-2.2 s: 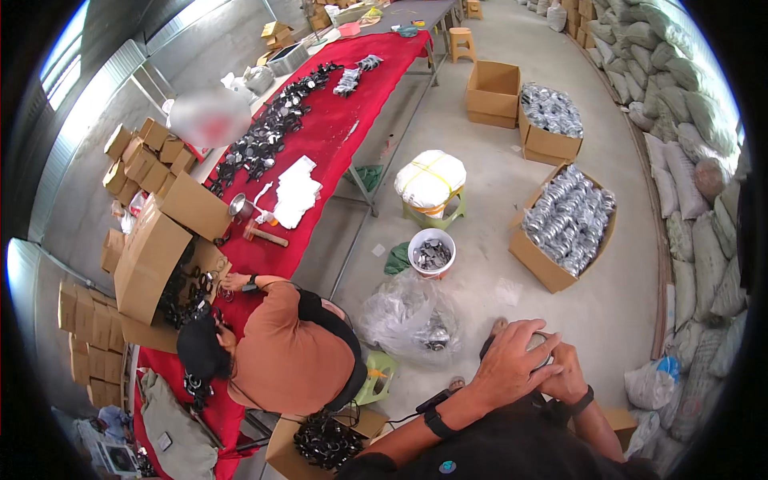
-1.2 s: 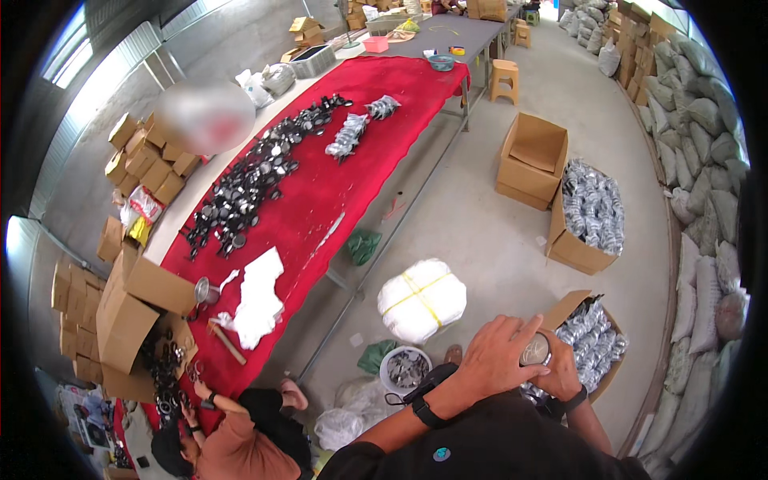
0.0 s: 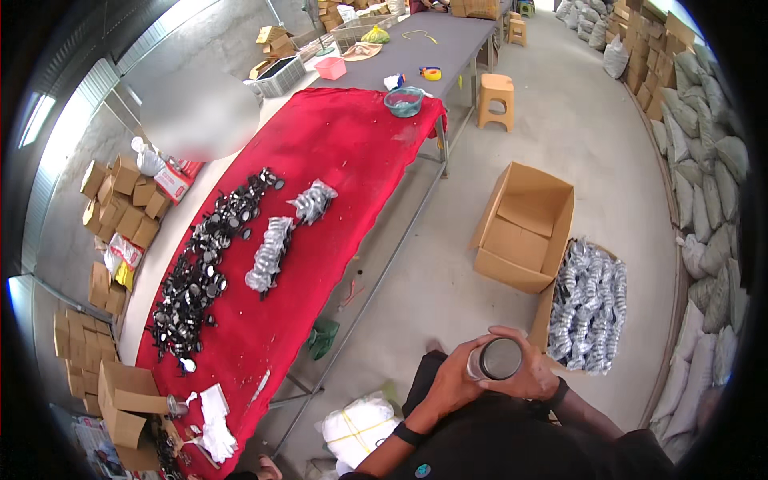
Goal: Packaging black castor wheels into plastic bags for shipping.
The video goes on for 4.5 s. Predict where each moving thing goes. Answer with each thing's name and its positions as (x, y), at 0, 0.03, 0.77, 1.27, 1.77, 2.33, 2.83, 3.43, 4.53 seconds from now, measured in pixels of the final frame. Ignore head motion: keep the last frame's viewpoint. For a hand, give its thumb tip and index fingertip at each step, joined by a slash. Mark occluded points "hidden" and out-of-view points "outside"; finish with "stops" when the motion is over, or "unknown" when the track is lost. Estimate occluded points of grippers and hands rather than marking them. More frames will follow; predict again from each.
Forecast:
clear bottle with metal cap: (493, 360) (491, 348) (447, 137) (441, 80) (427, 82) (425, 97) hidden hidden hidden
pile of black and silver round parts: (202, 266) (202, 266) (202, 266) (202, 266) (202, 266) (202, 266) (202, 266) (202, 266) (217, 261)
left hand: (495, 379)/(488, 340) (493, 367)/(484, 329) (404, 207)/(395, 198) (358, 238)/(354, 244) (358, 187)/(354, 193) (380, 195)/(377, 201) (440, 269)/(443, 272) (365, 296)/(360, 308) (282, 307)/(265, 320)
right hand: (482, 388)/(494, 331) (479, 375)/(490, 318) (443, 146)/(452, 137) (437, 83)/(445, 77) (422, 84)/(430, 79) (426, 105)/(434, 95) (405, 68)/(406, 64) (320, 154)/(317, 139) (249, 193)/(248, 190)

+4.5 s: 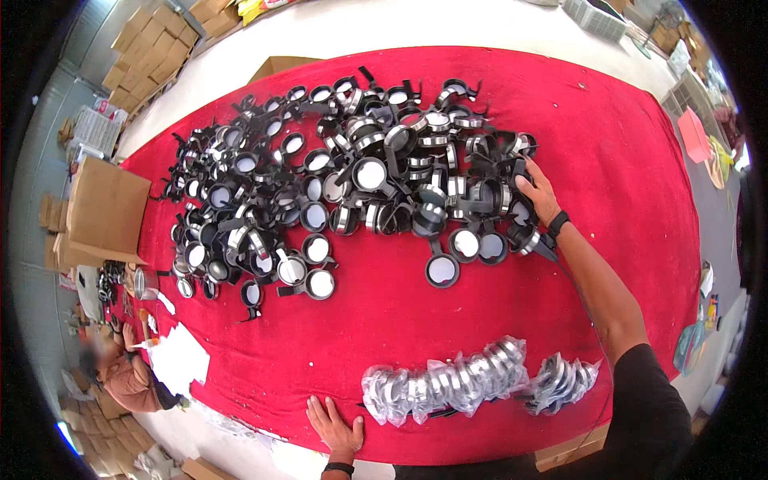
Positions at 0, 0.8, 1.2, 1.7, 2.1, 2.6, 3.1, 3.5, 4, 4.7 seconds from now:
pile of black and silver round parts: (342, 180) (275, 212) (242, 228) (210, 243) (210, 229) (237, 205) (261, 190) (279, 167) (255, 186) (216, 222)
black and silver round part with handle: hidden hidden (294, 325) (372, 328) (361, 320) hidden hidden hidden hidden hidden
left hand: (362, 416)/(326, 398) (374, 418)/(339, 401) (377, 419)/(345, 402) (368, 418)/(339, 399) (299, 362)/(246, 348) (276, 312)/(228, 318) (272, 320)/(233, 323) (270, 324)/(229, 326) (274, 321)/(231, 325) (280, 317)/(241, 316)
right hand: (517, 178)/(516, 157) (345, 224)/(352, 198) (261, 254)/(272, 229) (327, 283)/(330, 246) (367, 333)/(379, 274) (266, 301)/(264, 254) (508, 121)/(512, 125) (490, 75)/(482, 76) (342, 109)/(340, 101) (258, 180)/(268, 168)

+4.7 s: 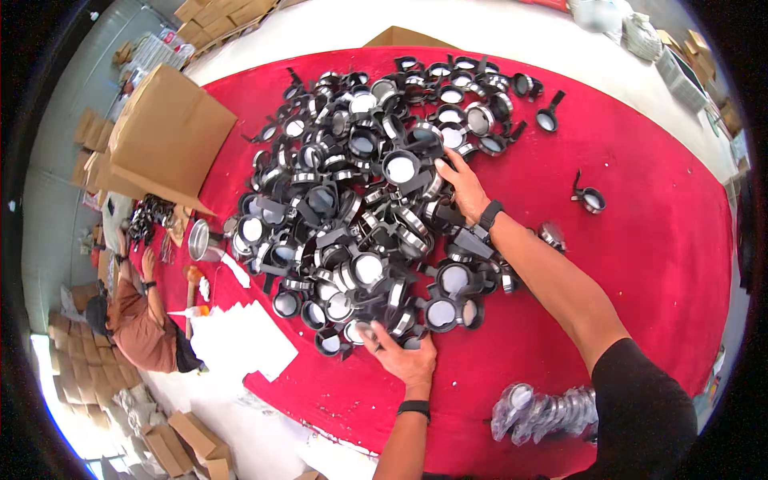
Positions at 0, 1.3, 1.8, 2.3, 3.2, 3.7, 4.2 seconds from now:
pile of black and silver round parts: (366, 198) (315, 270) stops
left hand: (418, 329)/(370, 322) (332, 456)/(318, 439) (323, 437)/(315, 420) (312, 426)/(313, 402) (318, 425)/(317, 403) (275, 361)/(267, 350) (271, 360)/(270, 356)
right hand: (435, 164)/(435, 152) outside/(442, 479) outside (451, 444)/(467, 435) (454, 438)/(469, 430) outside outside

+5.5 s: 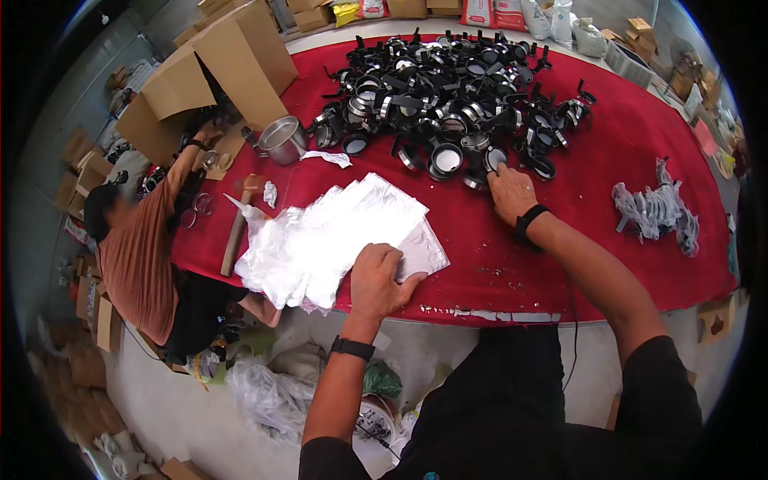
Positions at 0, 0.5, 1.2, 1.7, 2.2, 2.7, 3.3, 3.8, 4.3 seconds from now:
black and silver round part with handle: (496, 160) (534, 220) (511, 221) (501, 213) (506, 179) (498, 198) (547, 261) (540, 256) (543, 234)
small clear plastic bag: (416, 248) (411, 246) (470, 247) (465, 254) (408, 215) (465, 233) (491, 247) (531, 249) (543, 238)
small clear plastic bag: hidden hidden (456, 250) (457, 259) (455, 208) (461, 216) (469, 228) stops
left hand: (416, 270)/(400, 261) (400, 273)/(396, 267) (443, 236)/(453, 250) (449, 249)/(447, 254) (376, 215)/(383, 225) (457, 245)/(447, 250) (471, 236)/(465, 232) (505, 262)/(520, 245) (537, 296)/(542, 280)
right hand: (496, 191)/(494, 183) (538, 244)/(543, 242) (478, 257)/(488, 225) (473, 249)/(485, 224) (471, 209)/(489, 193) (468, 241)/(474, 214) (553, 284)/(538, 233) (546, 274)/(526, 235) (528, 284)/(538, 225)

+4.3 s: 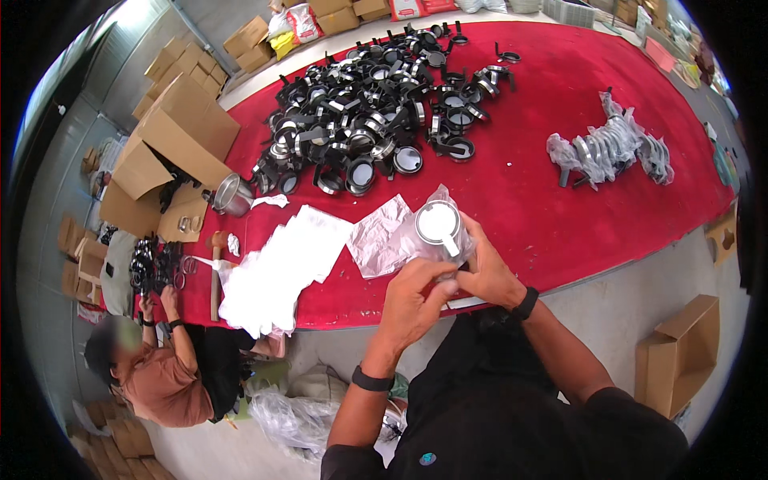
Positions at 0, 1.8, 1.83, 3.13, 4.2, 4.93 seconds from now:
black and silver round part with handle: (438, 224) (590, 146) (591, 144) (576, 150) stops
black and silver round part with handle: hidden hidden hidden (450, 111) (468, 126) (456, 284)
small clear plastic bag: (440, 228) (590, 148) (591, 147) (574, 148) stops
left hand: (454, 284)/(456, 267) (473, 267)/(463, 262) (475, 267)/(465, 261) (446, 275)/(436, 274) (441, 267)/(431, 259) (456, 292)/(448, 259)
right hand: (450, 272)/(450, 212) (559, 135)/(562, 128) (565, 134)/(567, 126) (453, 124)/(451, 110) (511, 128)/(506, 140) (477, 286)/(454, 299)

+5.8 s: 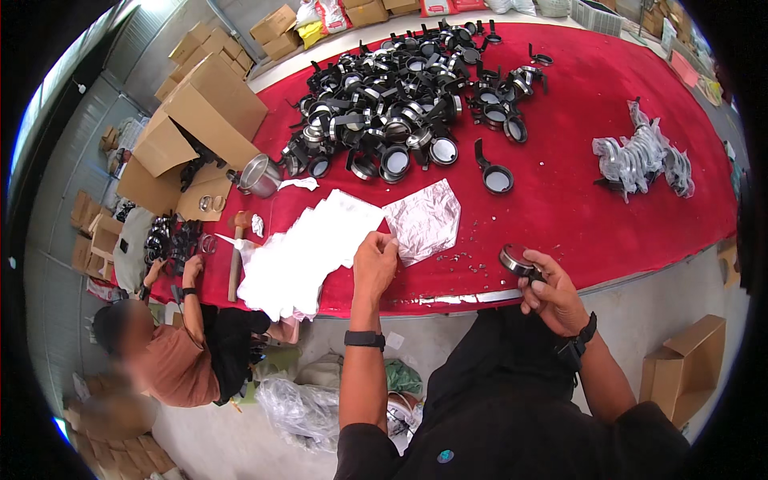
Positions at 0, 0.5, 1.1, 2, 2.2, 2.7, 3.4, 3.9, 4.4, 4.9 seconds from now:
black and silver round part with handle: (517, 262) (522, 249) (508, 230) (495, 229) (519, 217) (513, 291) (514, 241) (509, 243) (532, 245) (591, 161)
small clear plastic bag: (422, 222) (415, 229) (470, 248) (472, 260) (480, 266) (504, 258) (518, 247) (514, 245) (524, 244) (586, 163)
left hand: (396, 240)/(387, 246) (405, 237)/(402, 237) (458, 274)/(449, 263) (482, 275)/(471, 281) (467, 263)/(466, 271) (483, 250)/(478, 260) (534, 297)/(531, 290) (519, 290)/(513, 285) (529, 286)/(527, 275) (486, 277)/(480, 266)
right hand: (536, 284)/(525, 254) (533, 275)/(529, 243) (499, 242)/(499, 206) (486, 266)/(504, 221) (501, 255)/(520, 213) (544, 295)/(531, 241) (508, 286)/(521, 239) (517, 294)/(513, 252) (527, 261)/(546, 221) (596, 142)/(601, 135)

